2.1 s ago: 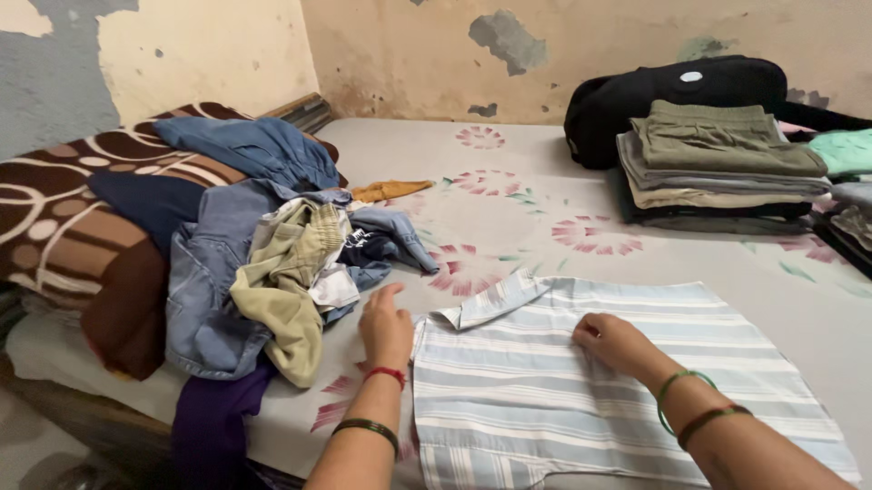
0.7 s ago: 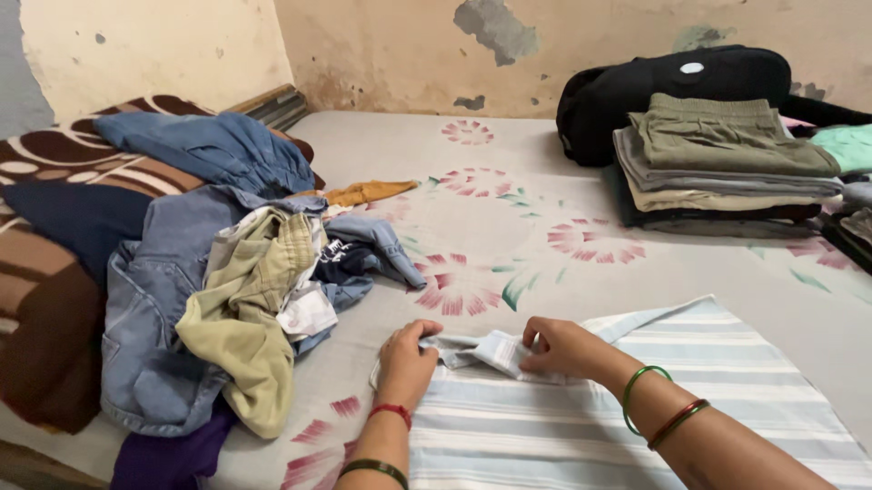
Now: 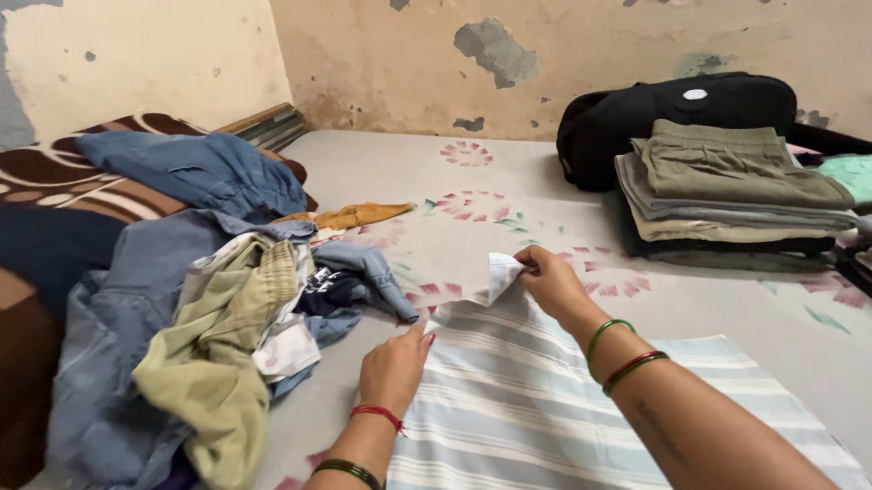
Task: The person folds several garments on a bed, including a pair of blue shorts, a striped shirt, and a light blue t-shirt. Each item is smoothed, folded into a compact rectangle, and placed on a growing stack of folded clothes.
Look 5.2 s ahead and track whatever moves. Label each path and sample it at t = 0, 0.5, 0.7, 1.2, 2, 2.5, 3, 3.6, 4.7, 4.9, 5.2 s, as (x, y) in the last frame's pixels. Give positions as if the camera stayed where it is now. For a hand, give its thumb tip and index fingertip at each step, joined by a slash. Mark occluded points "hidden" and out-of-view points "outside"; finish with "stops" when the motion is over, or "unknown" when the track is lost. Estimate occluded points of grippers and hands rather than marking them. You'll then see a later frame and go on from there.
light blue and white striped shirt: (572, 429) (619, 456) (619, 456) (601, 483) (576, 446) (567, 430) (567, 430) (567, 430) (567, 430) (567, 430) (571, 440)
left hand: (430, 338)/(419, 339) (465, 414)/(449, 381) outside/(391, 465) outside outside/(543, 441) (578, 412)/(575, 377) (531, 361)/(517, 315) (460, 369)/(426, 331) outside outside outside
right hand: (519, 276)/(515, 261) (707, 439)/(697, 419) outside outside outside/(653, 451) (597, 421)/(586, 391) (715, 339)/(711, 320) (769, 413)/(811, 387) outside outside outside

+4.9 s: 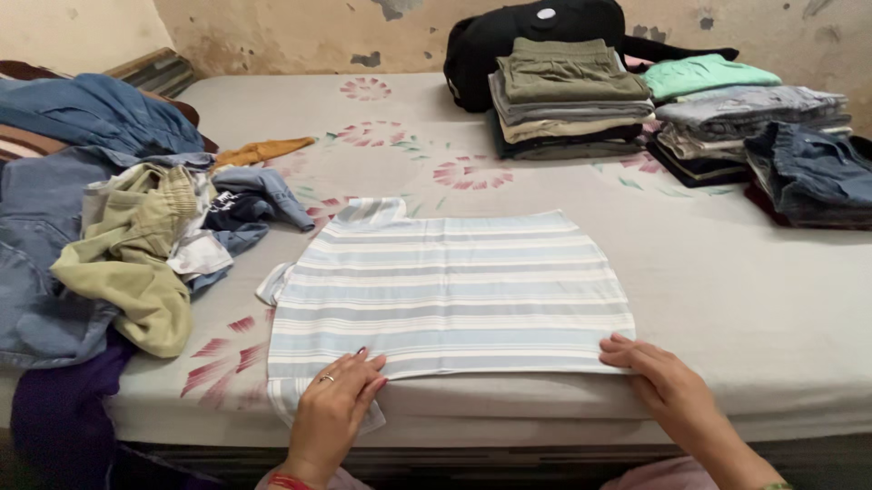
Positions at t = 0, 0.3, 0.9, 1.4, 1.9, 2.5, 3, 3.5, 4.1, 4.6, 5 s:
light blue and white striped shirt: (447, 290) (448, 292) (446, 290) (442, 274) (437, 272) (440, 282) (431, 273) (432, 274) (434, 274) (437, 274) (438, 268)
left hand: (383, 380)/(376, 375) (383, 381)/(378, 372) (365, 355)/(367, 346) (385, 284)/(377, 282) (430, 344)/(435, 319) (439, 374)/(436, 337) (282, 317)/(259, 303) (301, 320)/(284, 308) (297, 319)/(284, 308) (313, 306)/(316, 287) (364, 317)/(351, 288)
right hand: (636, 375)/(606, 359) (633, 375)/(610, 362) (625, 348)/(613, 334) (591, 286)/(595, 289) (584, 337)/(579, 316) (632, 345)/(602, 323) (376, 332)/(366, 319) (350, 306)/(339, 287) (318, 276)/(322, 273) (378, 285)/(369, 281) (380, 306)/(373, 283)

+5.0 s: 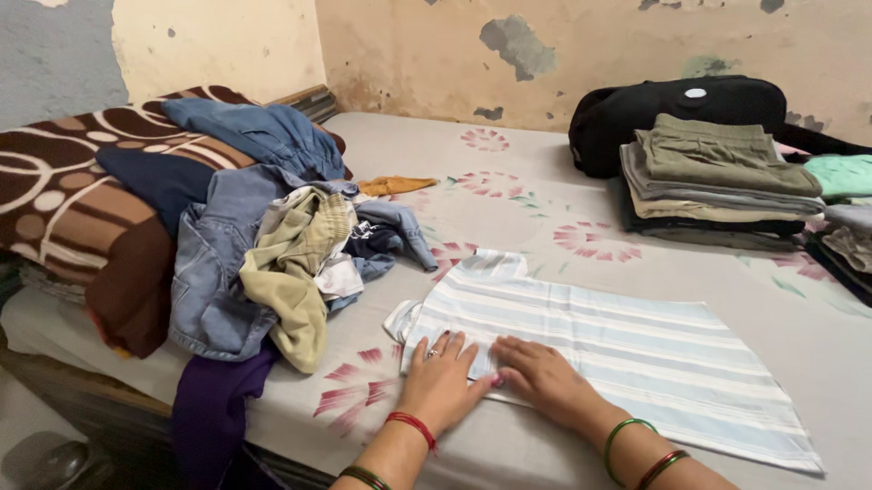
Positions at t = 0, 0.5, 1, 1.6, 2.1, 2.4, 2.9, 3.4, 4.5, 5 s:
light blue and white striped shirt: (579, 351) (579, 351) (569, 341) (576, 353) (574, 367) (571, 366) (554, 372) (571, 373) stops
left hand: (488, 380)/(474, 345) (533, 323)/(524, 301) (523, 275)/(531, 273) (523, 302)/(521, 297) (546, 341)/(548, 326) (559, 320)/(553, 315) (556, 315)/(548, 314) (453, 278)/(450, 277) (438, 295)/(427, 285) (430, 301)/(430, 291)
right hand: (504, 372)/(496, 344) (605, 325)/(604, 308) (688, 304)/(677, 297) (716, 333)/(714, 327) (737, 371)/(719, 362) (758, 352)/(743, 344) (715, 346)/(719, 341) (619, 308)/(616, 306) (553, 300)/(552, 298) (568, 317)/(567, 316)

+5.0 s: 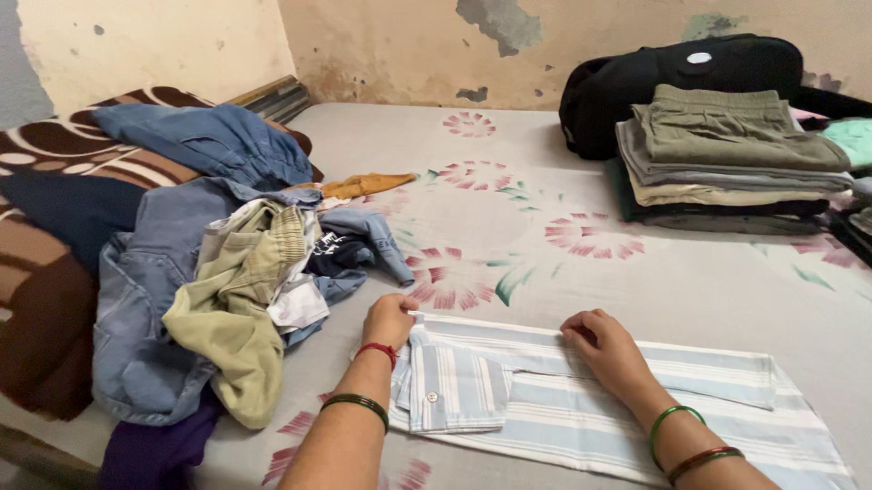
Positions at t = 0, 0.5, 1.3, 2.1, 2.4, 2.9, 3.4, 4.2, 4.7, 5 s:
light blue and white striped shirt: (583, 395) (578, 398) (568, 403) (565, 402) (571, 398) (571, 398) (574, 396) (575, 397) (580, 405) (580, 405)
left hand: (412, 318)/(413, 305) (413, 311)/(410, 299) (421, 338)/(421, 317) (396, 322)/(398, 311) (399, 322)/(394, 325) (428, 307)/(419, 311) (426, 313)/(415, 314) (473, 358)/(449, 317) (563, 383)/(535, 339) (564, 387)/(537, 341)
right hand: (568, 335)/(567, 333) (560, 341)/(557, 329) (497, 404)/(487, 399) (477, 351)/(478, 334) (477, 365)/(477, 345) (478, 370)/(475, 351) (483, 375)/(471, 366) (493, 378)/(496, 364) (668, 385)/(707, 352) (759, 363)/(779, 354)

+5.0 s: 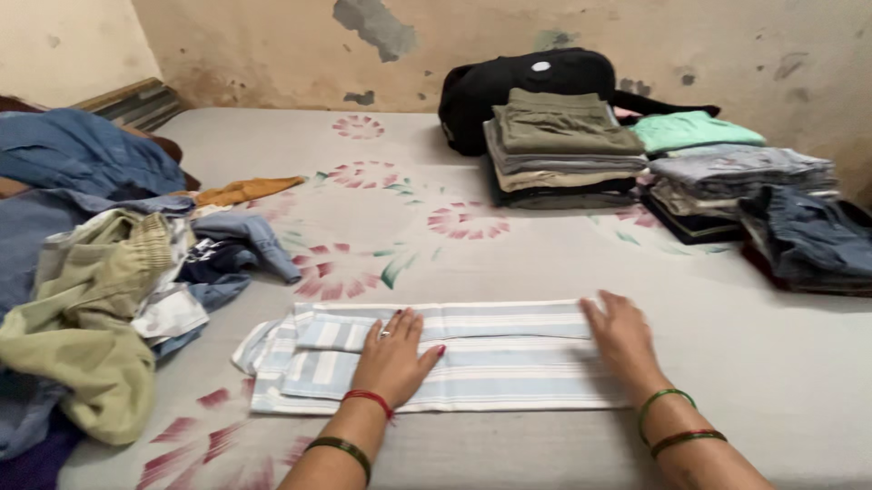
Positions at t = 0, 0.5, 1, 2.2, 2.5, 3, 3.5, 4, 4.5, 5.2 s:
light blue and white striped shirt: (447, 357) (449, 360) (449, 363) (450, 360) (456, 355) (406, 336) (344, 357) (365, 351) (359, 353) (360, 357)
left hand: (441, 346)/(418, 312) (569, 369)/(566, 352) (578, 364)/(574, 318) (497, 300)/(451, 292) (485, 291)/(450, 291) (358, 274)/(380, 278) (253, 322)/(306, 308) (277, 323)/(307, 305) (266, 307)/(285, 303) (375, 337)/(356, 311)
right hand: (585, 303)/(602, 295) (605, 334)/(617, 345) (592, 327)/(607, 352) (585, 328)/(597, 325) (571, 273)/(584, 263) (401, 209)/(398, 194) (305, 290)/(314, 275) (399, 307)/(405, 301) (376, 389)/(375, 344) (446, 330)/(445, 315)

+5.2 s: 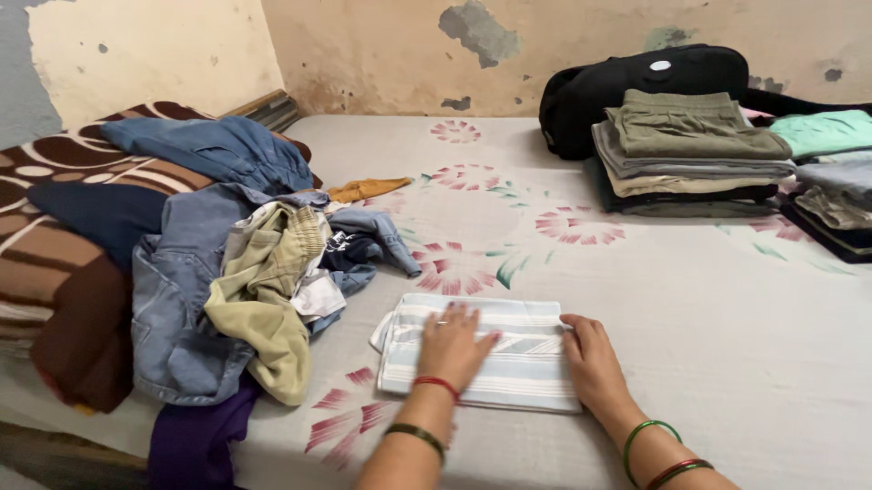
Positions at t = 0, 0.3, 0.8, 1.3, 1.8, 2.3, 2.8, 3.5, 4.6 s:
light blue and white striped shirt: (480, 351) (480, 351) (484, 345) (651, 401) (666, 410) (865, 353) outside outside outside
left hand: (499, 335)/(476, 308) (435, 331)/(415, 307) (553, 361)/(588, 383) (485, 373)/(541, 357) (568, 405)/(561, 344) (745, 350)/(734, 288) outside outside (773, 365)/(750, 338)
right hand: (570, 335)/(566, 320) (568, 328)/(569, 321) (556, 327)/(546, 302) (728, 376)/(697, 349) (741, 403)/(712, 375) outside outside outside (791, 345)/(778, 320)

